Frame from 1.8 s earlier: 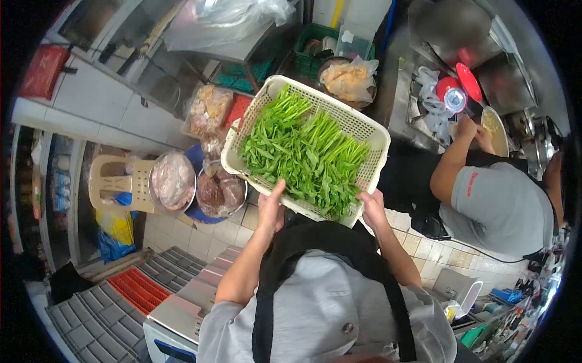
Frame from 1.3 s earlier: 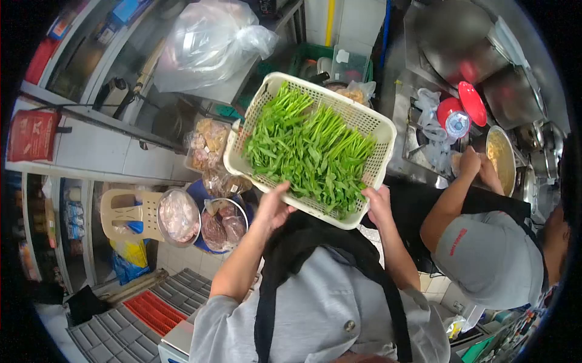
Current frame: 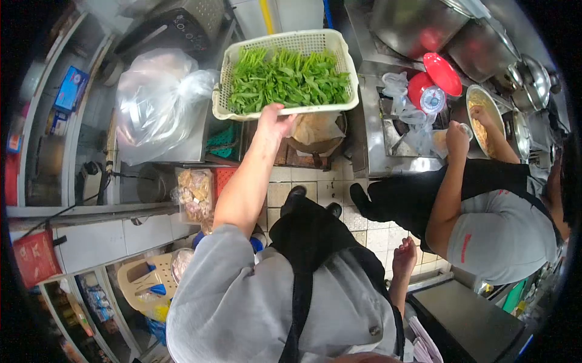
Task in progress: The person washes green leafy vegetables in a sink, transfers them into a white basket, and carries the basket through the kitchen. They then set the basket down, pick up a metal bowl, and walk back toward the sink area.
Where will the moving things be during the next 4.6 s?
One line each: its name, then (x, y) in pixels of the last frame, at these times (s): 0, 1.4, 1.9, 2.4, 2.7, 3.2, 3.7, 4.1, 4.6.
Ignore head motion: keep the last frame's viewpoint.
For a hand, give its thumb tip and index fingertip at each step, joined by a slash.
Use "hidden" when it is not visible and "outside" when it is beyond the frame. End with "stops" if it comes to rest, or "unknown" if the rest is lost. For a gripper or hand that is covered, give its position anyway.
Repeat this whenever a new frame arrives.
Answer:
white plastic basket of leafy greens: (286, 76) (273, 75) (273, 84) (285, 99) stops
left hand: (280, 102)/(280, 102) (281, 95)/(279, 94) (267, 107)/(265, 105) (384, 123)/(380, 108) (411, 132)/(408, 128) (371, 212)/(374, 209) (402, 299)/(401, 293) (424, 319)/(423, 314) (444, 322)/(445, 319)
right hand: (412, 238)/(409, 236) (371, 275)/(367, 276) (373, 268)/(370, 268) (372, 282)/(370, 282) (389, 311)/(386, 310) (371, 320)/(367, 319) (395, 332)/(392, 331) (409, 331)/(407, 330) (417, 352)/(416, 351)

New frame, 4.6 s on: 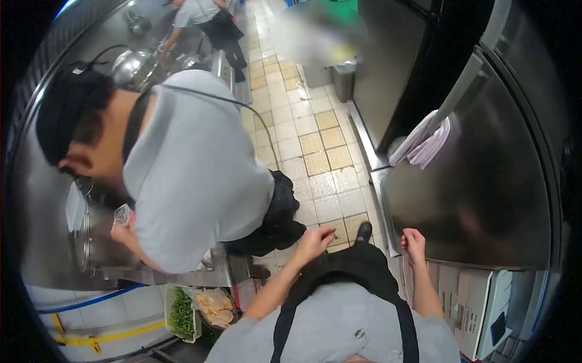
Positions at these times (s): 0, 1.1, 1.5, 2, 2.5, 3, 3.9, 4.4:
small green vegetable scrap: hidden (324, 126) hidden hidden hidden (246, 52) hidden hidden
left hand: (333, 234)/(333, 227) (304, 105)/(303, 110) (268, 100)/(270, 107) (235, 102)/(236, 105) (215, 69)/(217, 70) (217, 62)/(213, 67) (182, 57)/(187, 65) (183, 62)/(182, 65)
right hand: (406, 228)/(404, 230) (356, 119)/(356, 123) (325, 90)/(326, 94) (284, 56)/(287, 58) (220, 63)/(221, 68) (225, 40)/(227, 42) (244, 13)/(246, 14) (275, 19)/(277, 20)

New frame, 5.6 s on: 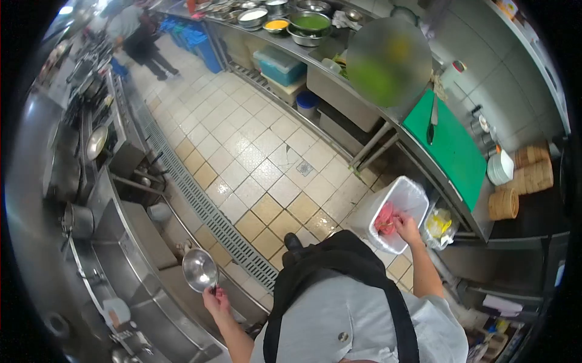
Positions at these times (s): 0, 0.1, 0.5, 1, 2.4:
small metal bowl: (200, 270) (191, 247) (231, 161) (266, 107) (363, 40)
left hand: (209, 285)/(209, 284) (199, 263)/(199, 261) (225, 177)/(223, 173) (261, 113)/(255, 111) outside
right hand: (394, 217)/(394, 212) (391, 219)/(391, 212) (383, 207)/(381, 204) (361, 96)/(358, 97) (369, 44)/(369, 42)

